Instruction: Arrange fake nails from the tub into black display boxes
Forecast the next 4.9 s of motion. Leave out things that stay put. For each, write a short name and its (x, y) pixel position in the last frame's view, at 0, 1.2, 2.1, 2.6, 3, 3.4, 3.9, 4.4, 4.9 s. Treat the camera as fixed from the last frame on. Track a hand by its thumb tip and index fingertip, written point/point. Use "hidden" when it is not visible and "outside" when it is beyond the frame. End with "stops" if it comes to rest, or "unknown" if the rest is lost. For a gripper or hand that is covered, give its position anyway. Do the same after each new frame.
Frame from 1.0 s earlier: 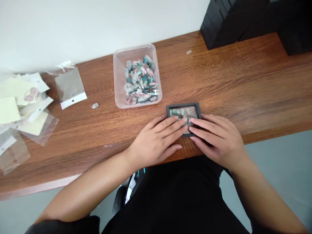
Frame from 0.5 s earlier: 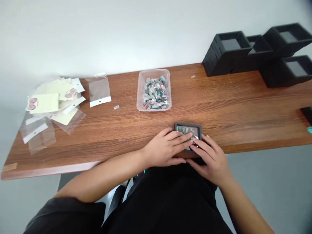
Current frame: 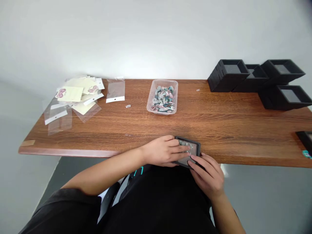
black display box filled with green nails: (187, 152) (161, 164) (102, 113) (100, 109) (99, 107) (101, 108) (94, 105) stops
empty black hinged display box: (234, 68) (234, 68) (234, 68) (234, 68) (234, 68) (224, 66) (277, 10) outside (182, 6)
left hand: (178, 166)/(188, 157) (148, 169)/(160, 163) (109, 120)/(104, 107) (104, 114)/(105, 108) (108, 114)/(105, 107) (105, 116)/(106, 105) (101, 114)/(93, 97) (188, 71)/outside (196, 51)/(202, 16)
right hand: (193, 165)/(189, 164) (168, 172)/(163, 172) (146, 155)/(142, 151) (147, 152)/(145, 151) (173, 145)/(170, 143) (216, 72)/(223, 61) outside/(284, 25) unknown

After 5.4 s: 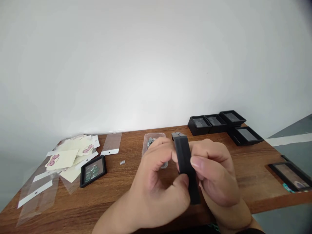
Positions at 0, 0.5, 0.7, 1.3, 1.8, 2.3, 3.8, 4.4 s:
empty black hinged display box: (184, 166) (195, 125) (200, 138) (198, 149) (189, 140) (189, 145) (184, 143) (191, 143)
left hand: (178, 172)/(179, 174) (203, 156)/(203, 146) (203, 151)/(199, 145) (204, 155)/(205, 142) (185, 165)/(191, 159) (190, 173)/(191, 167) (187, 175)/(193, 170) (192, 178)/(195, 176)
right hand: (191, 158)/(206, 180) (236, 126)/(224, 140) (237, 133)/(230, 137) (201, 164)/(201, 175) (193, 162)/(196, 174) (188, 172)/(200, 188) (194, 167)/(185, 176) (198, 168)/(183, 168)

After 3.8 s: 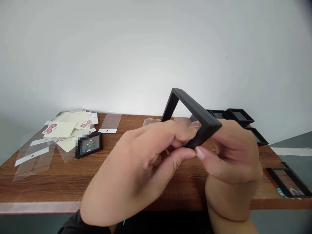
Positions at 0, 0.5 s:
empty black hinged display box: (189, 122) (197, 121)
right hand: (196, 148)/(185, 153) (202, 147)/(186, 143)

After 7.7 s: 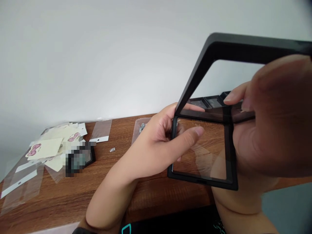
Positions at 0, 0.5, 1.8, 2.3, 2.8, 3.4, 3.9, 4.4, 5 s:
empty black hinged display box: (207, 118) (208, 117) (206, 114) (204, 117) (197, 131) (194, 137) stops
clear plastic tub of fake nails: (145, 133) (145, 133) (145, 133) (145, 133) (145, 133) (145, 133) (145, 133) (145, 133) (141, 141)
left hand: (211, 132)/(203, 115) (209, 162)/(204, 111) (203, 135)/(200, 111) (197, 141)/(199, 114) (149, 133)/(147, 123) (151, 147)/(153, 138) (147, 153)/(157, 149) (154, 150)/(158, 150) (157, 145)/(154, 147)

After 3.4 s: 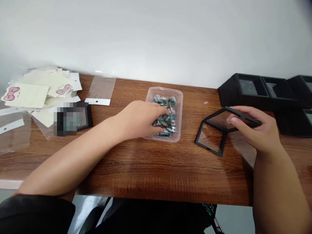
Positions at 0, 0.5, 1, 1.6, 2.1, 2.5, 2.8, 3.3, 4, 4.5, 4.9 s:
empty black hinged display box: (218, 129) (220, 127) (221, 126) (220, 126) (218, 126) (218, 143) (212, 148) (215, 147) (219, 150) stops
clear plastic tub of fake nails: (163, 115) (163, 115) (163, 115) (169, 124) (168, 124) (169, 127) stops
translucent pink fake nail: hidden hidden hidden (174, 127) (176, 125) (176, 141) hidden hidden hidden (204, 201) (216, 187)
left hand: (162, 128)/(165, 116) (157, 134)/(169, 132) (168, 134)/(173, 136) (175, 130)/(170, 131) (183, 129)/(175, 127) (189, 133)/(192, 121) (191, 152)/(210, 137) (208, 171)/(244, 164) (225, 213)/(278, 187) (228, 203)/(264, 169) (220, 209)/(258, 161)
right hand: (229, 120)/(229, 111) (231, 118)/(233, 111) (232, 119)/(233, 112) (233, 118)/(232, 111) (232, 120)/(232, 117) (228, 136)/(225, 137) (226, 143)/(214, 135) (250, 145)/(215, 120) (250, 142)/(218, 120) (249, 143)/(218, 117) (243, 141)/(220, 115)

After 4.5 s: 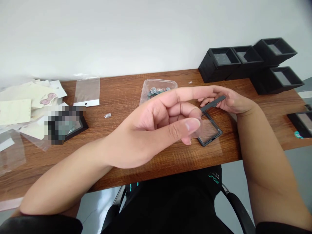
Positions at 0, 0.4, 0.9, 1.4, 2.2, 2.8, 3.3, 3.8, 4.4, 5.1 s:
empty black hinged display box: (208, 119) (207, 119) (208, 119) (208, 117) (208, 119) (208, 120) (208, 122) (207, 120) (207, 119) (204, 124)
translucent pink fake nail: (189, 136) (195, 122) (201, 132) (215, 140) (198, 127) (196, 122) (200, 126) (194, 121) (194, 122) (206, 145)
left hand: (202, 127)/(224, 96) (200, 136)/(217, 91) (199, 140)/(230, 100) (214, 136)/(222, 97) (201, 132)/(199, 95) (199, 133)/(202, 103) (197, 130)/(206, 104) (193, 132)/(199, 118) (192, 131)/(203, 125) (202, 155)/(219, 153)
right hand: (229, 104)/(201, 92) (224, 104)/(203, 89) (224, 106)/(202, 92) (220, 106)/(202, 92) (215, 112)/(202, 100) (215, 113)/(202, 101) (215, 119)/(201, 106) (212, 118)/(205, 112) (211, 116)/(206, 113) (207, 127)/(204, 120)

